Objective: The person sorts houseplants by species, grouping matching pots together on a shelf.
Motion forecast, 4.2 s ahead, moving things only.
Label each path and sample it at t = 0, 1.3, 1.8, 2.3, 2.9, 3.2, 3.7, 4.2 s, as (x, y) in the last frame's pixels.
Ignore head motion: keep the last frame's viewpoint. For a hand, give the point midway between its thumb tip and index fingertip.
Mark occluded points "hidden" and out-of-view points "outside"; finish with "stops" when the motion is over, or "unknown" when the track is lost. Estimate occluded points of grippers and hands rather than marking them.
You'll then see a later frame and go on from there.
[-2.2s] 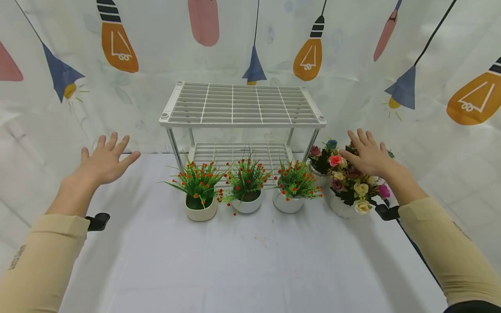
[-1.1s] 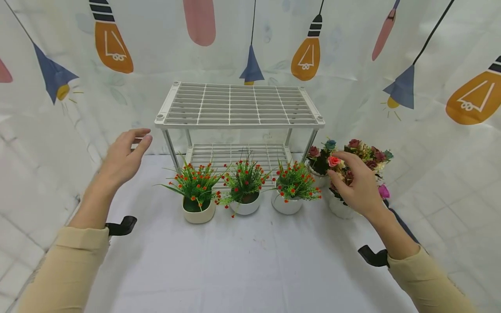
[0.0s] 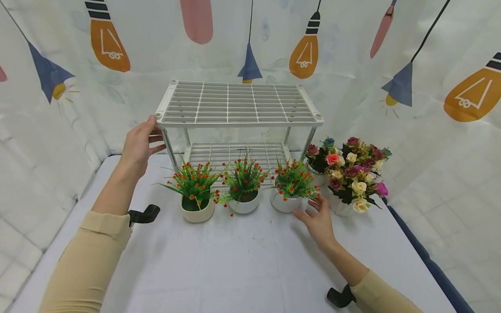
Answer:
orange-flowered grass in ribbed white pot: (289, 190) (292, 188) (297, 186) (305, 177) (282, 134) (249, 101) (207, 75) (184, 71)
right hand: (300, 203) (285, 191) (290, 189) (294, 180) (269, 139) (239, 108) (199, 80) (178, 75)

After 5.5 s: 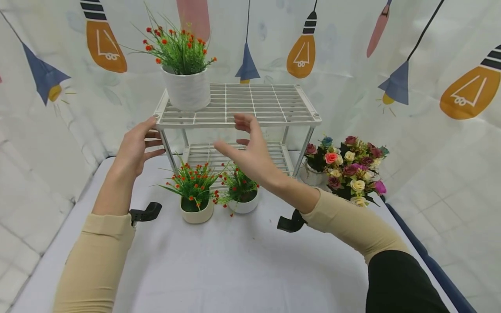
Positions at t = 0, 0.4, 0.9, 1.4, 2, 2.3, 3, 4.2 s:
red-flowered grass in smooth white pot: (243, 191) (243, 191) (243, 191) (243, 191) (244, 189) (245, 189) (256, 182) (261, 101)
right hand: (218, 128) (249, 157) (259, 190) (247, 200) (239, 196) (239, 196) (248, 191) (258, 112)

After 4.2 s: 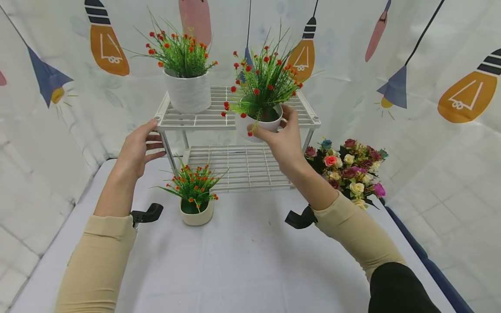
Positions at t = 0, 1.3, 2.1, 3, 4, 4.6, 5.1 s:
red-flowered grass in smooth white pot: (261, 103) (242, 74) stops
orange-flowered grass in cream lettered pot: (196, 199) (196, 199) (196, 199) (196, 199) (202, 198) (202, 197) (207, 197)
right hand: (258, 114) (240, 84) (235, 124) (206, 206) (206, 209) (195, 206) (200, 207)

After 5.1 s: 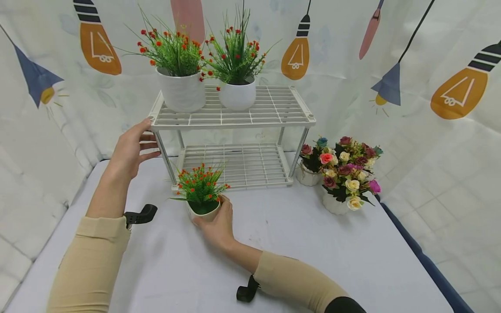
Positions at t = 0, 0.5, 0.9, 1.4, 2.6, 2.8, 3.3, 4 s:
orange-flowered grass in cream lettered pot: (203, 197) (214, 197) (227, 190) (257, 170) (299, 87) (297, 80) (290, 77) (287, 75)
right hand: (196, 207) (209, 206) (223, 199) (254, 183) (296, 97) (295, 89) (286, 84) (284, 83)

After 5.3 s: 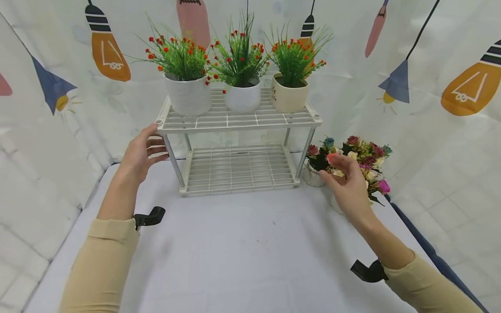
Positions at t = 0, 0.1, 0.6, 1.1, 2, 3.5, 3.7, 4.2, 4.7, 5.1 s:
cream and magenta roses in white pot: (366, 187) (366, 187) (366, 187) (366, 187) (355, 186) (344, 181) (333, 180) (305, 175) (273, 167) (254, 163)
right hand: (321, 164) (320, 174) (323, 205) (358, 213) (351, 197) (335, 191) (325, 190) (295, 184) (266, 174) (248, 171)

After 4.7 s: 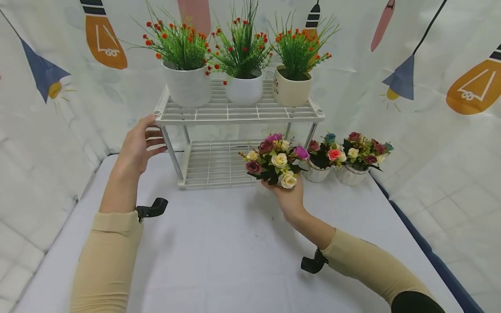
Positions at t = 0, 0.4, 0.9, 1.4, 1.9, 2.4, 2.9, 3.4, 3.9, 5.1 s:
cream and magenta roses in white pot: (275, 163) (255, 159) (231, 152) (209, 152) (200, 150) stops
right hand: (267, 170) (248, 166) (226, 160) (204, 159) (194, 156) (193, 158) (209, 165) (230, 177) (272, 180) (317, 164)

